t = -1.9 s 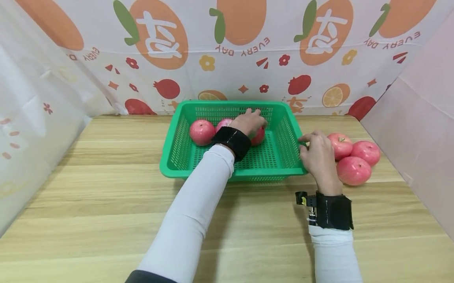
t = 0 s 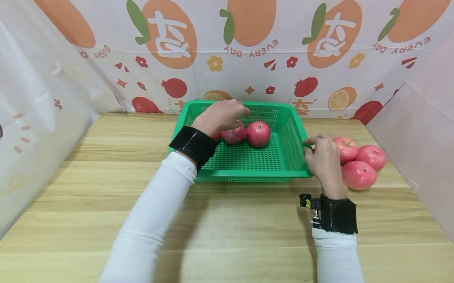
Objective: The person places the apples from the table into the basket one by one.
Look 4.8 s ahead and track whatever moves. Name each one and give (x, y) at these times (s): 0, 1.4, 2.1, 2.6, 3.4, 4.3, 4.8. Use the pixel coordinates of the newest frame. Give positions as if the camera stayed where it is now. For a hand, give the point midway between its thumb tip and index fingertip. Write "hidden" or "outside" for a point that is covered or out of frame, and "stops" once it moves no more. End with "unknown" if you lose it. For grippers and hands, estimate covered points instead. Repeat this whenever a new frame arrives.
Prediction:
left hand: (234, 123) (207, 120) (187, 117) (174, 124) (166, 131) stops

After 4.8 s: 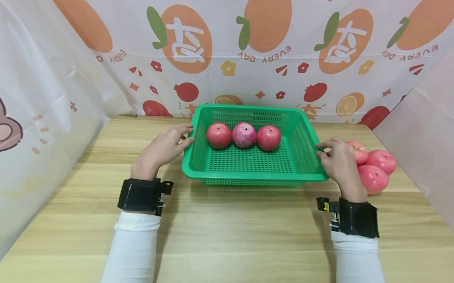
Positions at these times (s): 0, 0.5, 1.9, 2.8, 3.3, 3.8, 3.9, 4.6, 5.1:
right hand: (308, 150) (308, 150) (337, 143) (356, 156) (358, 160) (358, 163) (357, 163) (355, 164) (348, 171)

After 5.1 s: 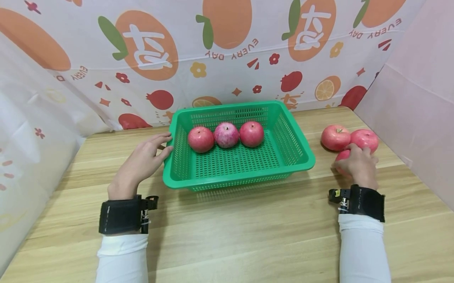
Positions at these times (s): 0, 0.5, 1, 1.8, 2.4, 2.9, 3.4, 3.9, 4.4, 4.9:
red apple: (349, 161) (348, 161) (348, 154) (347, 150) (345, 142) (339, 136) (339, 123) (331, 119) (322, 113) (314, 111)
right hand: (331, 157) (330, 158) (337, 151) (334, 144) (334, 133) (328, 127) (324, 115) (314, 110) (304, 105) (295, 104)

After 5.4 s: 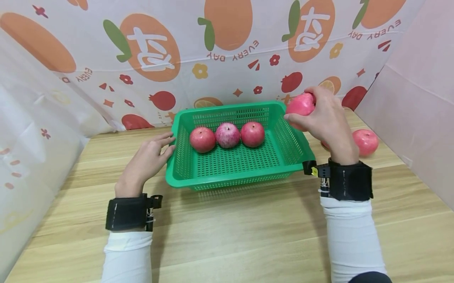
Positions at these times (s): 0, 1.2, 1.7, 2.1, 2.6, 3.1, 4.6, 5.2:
red apple: (302, 109) (270, 108) (260, 114) (254, 122) (247, 132) (244, 135) (224, 136) (216, 137)
right hand: (285, 103) (252, 104) (240, 113) (234, 122) (228, 132) (224, 135) (205, 138) (196, 138)

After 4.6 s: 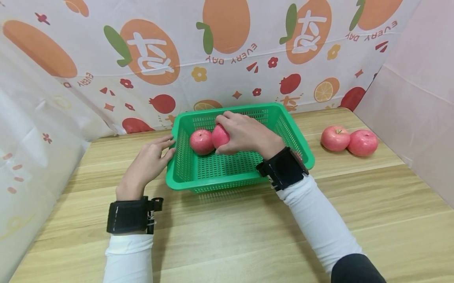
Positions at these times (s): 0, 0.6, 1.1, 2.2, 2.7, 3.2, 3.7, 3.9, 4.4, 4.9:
red apple: (223, 138) (216, 139) (212, 141) (206, 143) (202, 147) (204, 153) (205, 155) (205, 156) (207, 160) (209, 163)
right hand: (204, 140) (196, 140) (192, 144) (187, 145) (184, 152) (185, 159) (185, 161) (185, 161) (186, 165) (188, 169)

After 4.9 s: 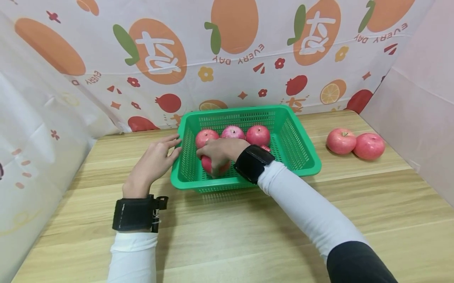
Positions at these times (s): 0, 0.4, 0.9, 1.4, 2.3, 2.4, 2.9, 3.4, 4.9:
red apple: (214, 163) (216, 165) (216, 168) (208, 172) stops
right hand: (193, 169) (193, 170) (194, 170) (189, 171) (189, 175) (189, 173) (188, 161) (196, 150) (232, 122)

